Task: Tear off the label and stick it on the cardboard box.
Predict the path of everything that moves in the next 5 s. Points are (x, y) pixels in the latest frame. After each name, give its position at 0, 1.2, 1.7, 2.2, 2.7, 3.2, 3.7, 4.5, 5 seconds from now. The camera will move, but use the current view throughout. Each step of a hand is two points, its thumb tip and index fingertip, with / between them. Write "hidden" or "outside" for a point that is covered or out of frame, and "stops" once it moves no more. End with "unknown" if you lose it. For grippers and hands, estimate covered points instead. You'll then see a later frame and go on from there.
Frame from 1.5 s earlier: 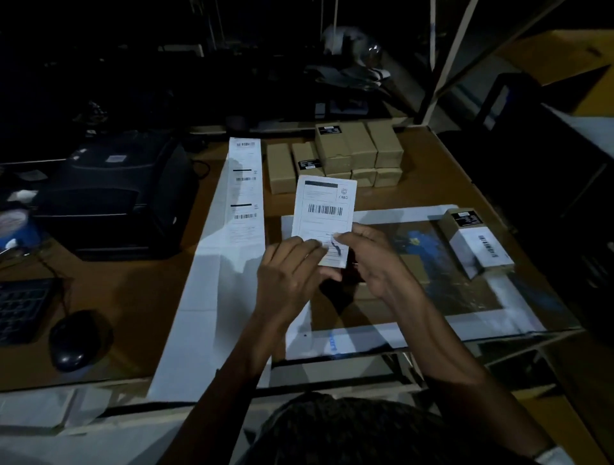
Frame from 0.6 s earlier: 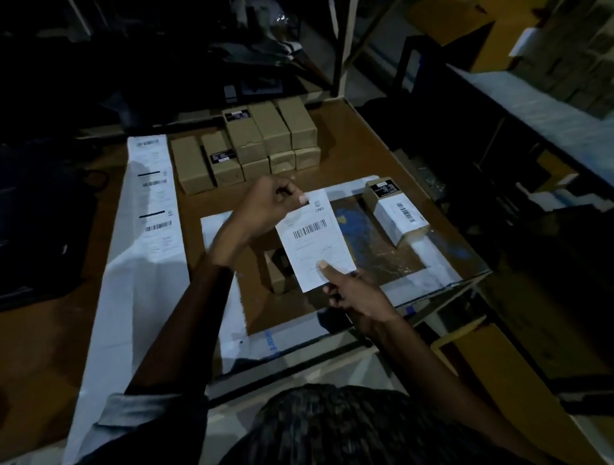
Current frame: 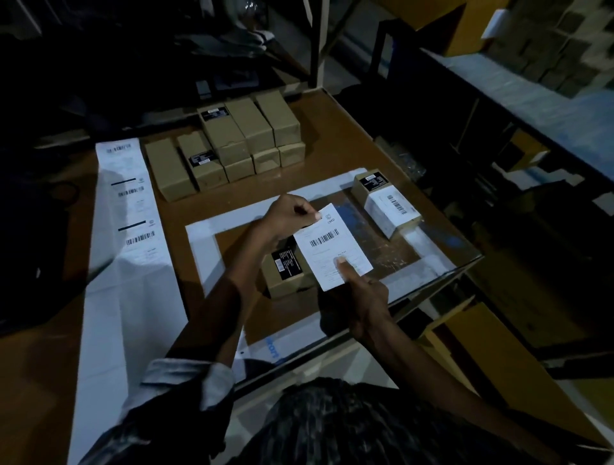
white shipping label: (331, 246) (323, 257) (324, 260) (325, 260) (326, 258) (323, 255) (324, 258) (319, 260) (325, 259)
left hand: (319, 218)/(313, 223) (316, 226)/(308, 226) (318, 229)/(310, 228) (318, 231)/(312, 231) (314, 246)/(310, 233) (304, 253)/(304, 208) (299, 257)/(298, 242) (301, 257)/(277, 228) (300, 256)/(295, 234)
right hand: (334, 264)/(333, 269) (334, 269)/(329, 287) (334, 271)/(331, 285) (334, 274)/(332, 288) (334, 271)/(336, 284) (334, 268)/(341, 281) (365, 253)/(374, 262) (327, 249)/(332, 226) (338, 232)/(336, 216)

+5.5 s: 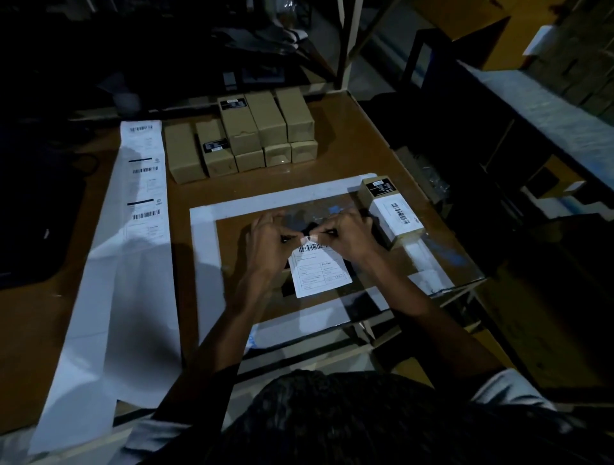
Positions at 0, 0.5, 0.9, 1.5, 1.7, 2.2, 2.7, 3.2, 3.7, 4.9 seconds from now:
white shipping label: (317, 261) (316, 260) (315, 259) (317, 259) (317, 259) (316, 265) (316, 261) (310, 232) (310, 229) (302, 225)
small cardboard box with black sticker: (307, 258) (306, 259) (304, 259) (305, 258) (306, 256) (307, 262) (307, 261) (302, 235) (302, 233) (293, 229)
left hand: (302, 241)/(301, 231) (307, 234)/(290, 248) (305, 237)/(289, 250) (303, 235)/(285, 250) (305, 251)/(300, 233) (308, 265)/(300, 237) (309, 275)/(299, 232) (303, 226)/(293, 220) (310, 241)/(295, 221) (299, 243)/(273, 193)
right hand: (313, 239)/(307, 232) (313, 232)/(321, 232) (313, 232)/(328, 248) (315, 232)/(335, 246) (321, 252)/(322, 227) (319, 272)/(320, 235) (327, 277)/(323, 234) (324, 236)/(323, 211) (320, 234)/(324, 215) (297, 227)/(306, 205)

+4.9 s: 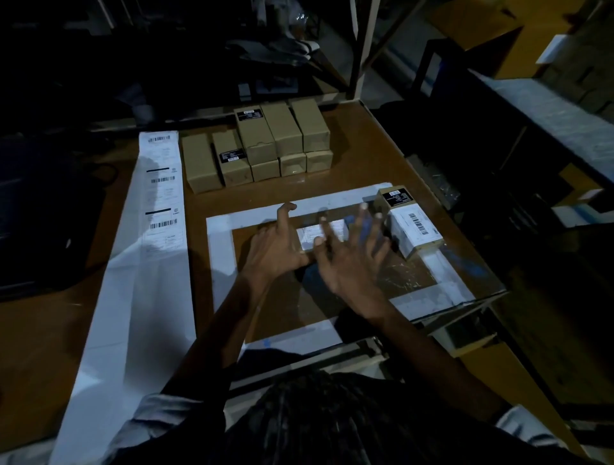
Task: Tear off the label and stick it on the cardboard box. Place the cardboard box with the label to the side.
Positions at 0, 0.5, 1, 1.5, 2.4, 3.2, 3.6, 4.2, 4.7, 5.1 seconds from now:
white shipping label: (320, 235) (325, 241) (331, 268) (334, 272) (368, 239) (385, 232) (391, 236) stops
small cardboard box with black sticker: (312, 240) (317, 246) (320, 270) (323, 272) (363, 233) (380, 226) (386, 228) stops
left hand: (317, 253)/(291, 203) (326, 260)/(295, 207) (309, 296)/(304, 249) (314, 290)/(310, 223) (354, 249)/(337, 204) (360, 238)/(354, 205) (297, 220)/(292, 211) (247, 135)/(237, 134) (249, 110)/(239, 104) (241, 117)/(237, 112)
right hand: (316, 238)/(324, 215) (349, 233)/(360, 217) (345, 286)/(359, 234) (349, 295)/(355, 260) (366, 256)/(397, 245) (376, 246)/(388, 239) (335, 211)/(332, 213) (274, 143)/(274, 140) (247, 146)/(275, 138) (244, 149)/(279, 143)

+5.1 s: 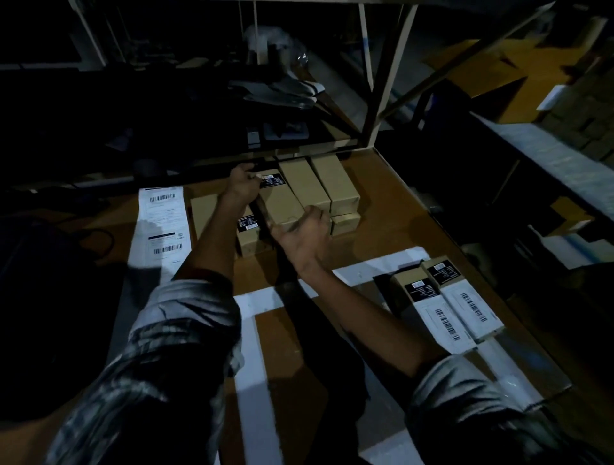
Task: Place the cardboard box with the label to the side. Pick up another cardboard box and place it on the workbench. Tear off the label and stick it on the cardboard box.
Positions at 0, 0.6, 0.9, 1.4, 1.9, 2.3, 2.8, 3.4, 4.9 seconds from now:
small cardboard box with black sticker: (279, 199) (329, 293) (345, 353) (338, 375) stops
white shipping label: (172, 322) (172, 322) (172, 322) (172, 322) (172, 322) (172, 322) (159, 315) (164, 319) (162, 307)
long white label backing strip: (158, 254) (158, 254) (158, 254) (158, 254) (158, 254) (162, 389) (162, 393) (164, 396) (162, 404)
left hand: (258, 177)/(252, 170) (284, 291)/(271, 266) (318, 387)/(291, 361) (333, 436)/(289, 392) (191, 417)/(174, 398) (147, 397)/(141, 382) (166, 363)/(156, 341) (163, 373)/(165, 363) (83, 323)/(91, 331)
right hand: (270, 223)/(307, 212) (357, 339)/(370, 296) (393, 384)/(387, 323) (381, 388)/(368, 334) (230, 387)/(235, 361) (187, 377)/(195, 379) (170, 375)/(168, 366) (174, 375)/(166, 370) (190, 380)/(167, 366)

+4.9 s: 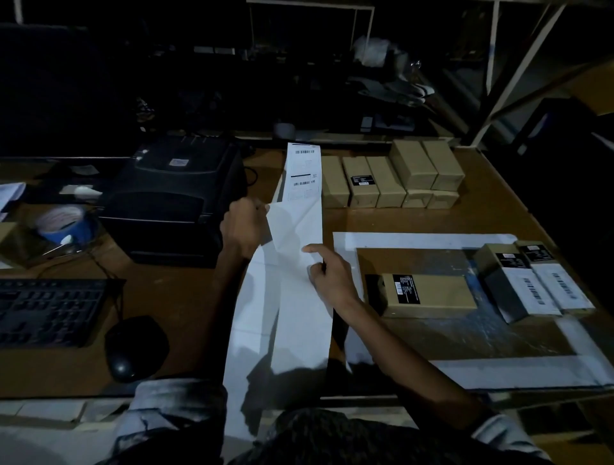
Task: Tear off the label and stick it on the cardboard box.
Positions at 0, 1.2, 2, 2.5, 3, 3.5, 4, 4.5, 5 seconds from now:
white shipping label: (293, 222) (277, 201) (285, 155) (362, 215) (419, 231) (425, 261) (450, 277) (423, 297) (435, 295)
left hand: (264, 204)/(263, 214) (251, 170)/(248, 175) (265, 140)/(259, 146) (364, 249)/(368, 234) (449, 236)/(424, 219) (445, 219)/(444, 222) (461, 238)/(453, 239) (441, 260)/(434, 262) (456, 260)/(447, 263)
right hand: (317, 266)/(305, 251) (289, 288)/(291, 263) (293, 262)/(304, 249) (379, 219)/(372, 229) (452, 248)/(449, 242) (454, 275)/(453, 270) (460, 296)/(458, 301) (447, 313)/(437, 324) (457, 313)/(447, 316)

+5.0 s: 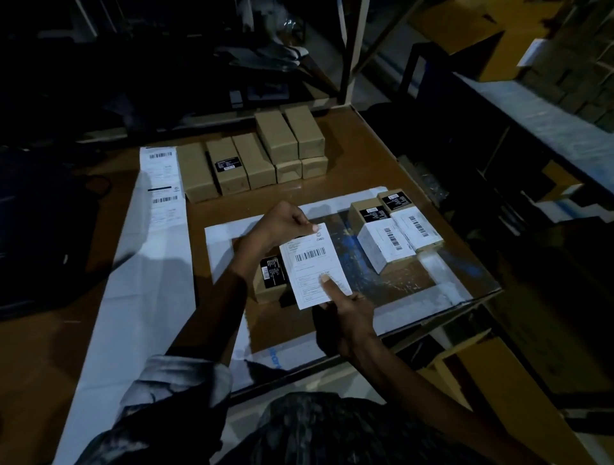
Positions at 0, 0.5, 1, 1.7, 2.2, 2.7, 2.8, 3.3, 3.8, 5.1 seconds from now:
left hand: (317, 229)/(310, 234) (317, 231)/(310, 234) (315, 234)/(308, 237) (318, 239)/(311, 239) (315, 246)/(308, 241) (318, 248)/(298, 210) (311, 252)/(289, 212) (289, 254)/(282, 232) (286, 254)/(276, 232) (293, 250)/(290, 246)
right hand: (319, 283)/(316, 287) (317, 282)/(317, 285) (316, 285)/(314, 284) (316, 285)/(315, 289) (317, 286)/(318, 289) (322, 280)/(318, 299) (338, 276)/(333, 298) (306, 272)/(307, 245) (314, 260)/(321, 237) (310, 246)/(308, 241)

